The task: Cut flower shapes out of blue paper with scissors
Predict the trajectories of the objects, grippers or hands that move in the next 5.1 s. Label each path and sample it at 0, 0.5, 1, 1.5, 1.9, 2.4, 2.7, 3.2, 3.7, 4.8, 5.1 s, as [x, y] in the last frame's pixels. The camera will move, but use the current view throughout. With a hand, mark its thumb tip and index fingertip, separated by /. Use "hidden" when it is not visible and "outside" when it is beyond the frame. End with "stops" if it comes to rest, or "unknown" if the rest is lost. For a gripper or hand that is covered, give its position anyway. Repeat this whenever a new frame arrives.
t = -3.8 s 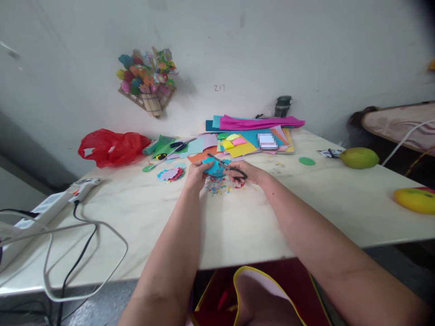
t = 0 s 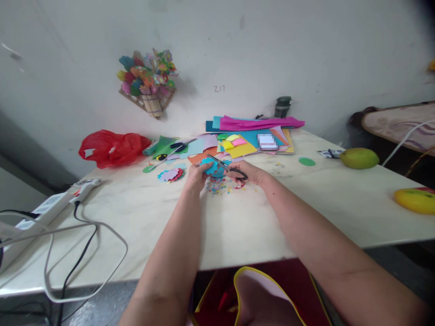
left hand: [214, 162]/[210, 163] [214, 162]/[211, 162] [214, 162]/[211, 162] [214, 161]/[209, 162] [214, 161]/[209, 162] [213, 161]/[209, 162] [213, 162]/[209, 162] [212, 161]/[208, 162] [218, 166]/[216, 166] [221, 170]/[222, 170] [221, 170]/[222, 169]
right hand: [222, 177]/[229, 177] [222, 173]/[230, 175] [222, 174]/[228, 176] [221, 174]/[226, 175] [220, 176]/[227, 175] [220, 176]/[226, 174] [221, 175]/[226, 174] [222, 175]/[227, 174] [226, 170]/[225, 166] [228, 167]/[228, 162] [227, 166]/[227, 158]

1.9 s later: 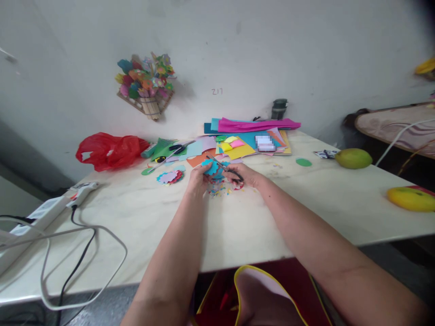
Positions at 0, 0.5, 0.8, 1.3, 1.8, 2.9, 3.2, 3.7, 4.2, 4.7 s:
black-handled scissors: [225, 168] [225, 168] [225, 168] [225, 168] [228, 165] [231, 164] [232, 163] [229, 163] [229, 162] [224, 165]
left hand: [213, 163]/[208, 164] [212, 163]/[208, 164] [212, 163]/[208, 164] [211, 163]/[207, 164] [217, 168]/[215, 168] [220, 172]/[221, 171] [220, 172]/[221, 170] [224, 173]/[223, 173] [222, 169]/[219, 171] [218, 165]/[213, 168]
right hand: [220, 177]/[226, 176] [220, 177]/[225, 176] [220, 177]/[226, 176] [221, 176]/[226, 176] [225, 172]/[224, 167] [227, 168]/[227, 164] [226, 168]/[226, 160] [226, 171]/[223, 161] [224, 167]/[225, 163] [222, 170]/[227, 173]

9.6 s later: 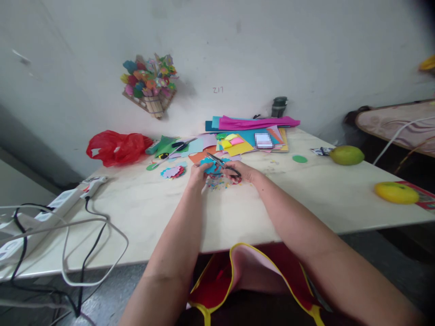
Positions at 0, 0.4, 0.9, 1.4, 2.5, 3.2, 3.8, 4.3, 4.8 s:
left hand: [213, 163]/[210, 163] [213, 163]/[211, 163] [213, 163]/[210, 163] [212, 163]/[209, 163] [225, 173]/[221, 171] [218, 166]/[214, 167] [220, 166]/[217, 167] [215, 161]/[212, 162] [213, 160]/[209, 163]
right hand: [218, 172]/[225, 173] [219, 172]/[225, 173] [218, 172]/[225, 173] [219, 173]/[224, 172] [222, 167]/[222, 160] [225, 164]/[225, 157] [222, 167]/[223, 159] [217, 168]/[220, 171] [216, 167]/[219, 173]

